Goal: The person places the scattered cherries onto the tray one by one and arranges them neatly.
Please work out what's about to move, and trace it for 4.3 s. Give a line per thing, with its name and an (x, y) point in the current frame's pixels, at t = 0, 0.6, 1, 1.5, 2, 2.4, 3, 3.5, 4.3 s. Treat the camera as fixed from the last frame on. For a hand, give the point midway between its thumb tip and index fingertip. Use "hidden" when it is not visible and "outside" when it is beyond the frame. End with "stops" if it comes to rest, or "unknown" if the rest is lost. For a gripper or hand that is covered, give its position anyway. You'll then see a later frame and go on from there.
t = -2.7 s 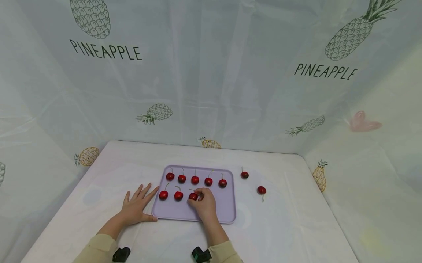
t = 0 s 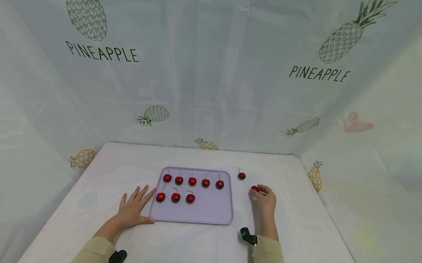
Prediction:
red cherry: (255, 190) (243, 190) (234, 190) (222, 194) (218, 196) (214, 197) (208, 198) (206, 198) (205, 199)
right hand: (257, 191) (246, 190) (235, 191) (222, 194) (215, 198) (211, 199) (208, 201) (205, 202) (204, 202)

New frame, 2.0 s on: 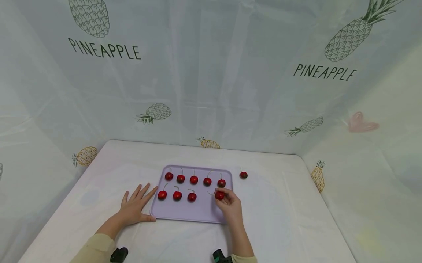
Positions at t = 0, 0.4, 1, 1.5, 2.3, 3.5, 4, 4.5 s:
red cherry: (220, 195) (215, 197) (210, 197) (208, 197) stops
right hand: (217, 197) (212, 198) (210, 200) (207, 201) (206, 201) (205, 201) (206, 201) (219, 194)

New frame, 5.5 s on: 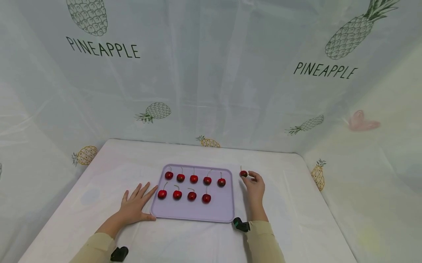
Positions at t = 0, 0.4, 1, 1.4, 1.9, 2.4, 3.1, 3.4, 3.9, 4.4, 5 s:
red cherry: (243, 174) (243, 174) (244, 174) (244, 175) (236, 179) (230, 187) (223, 197) (222, 198) stops
right hand: (247, 176) (245, 174) (244, 175) (243, 176) (236, 182) (231, 192) (222, 202) stops

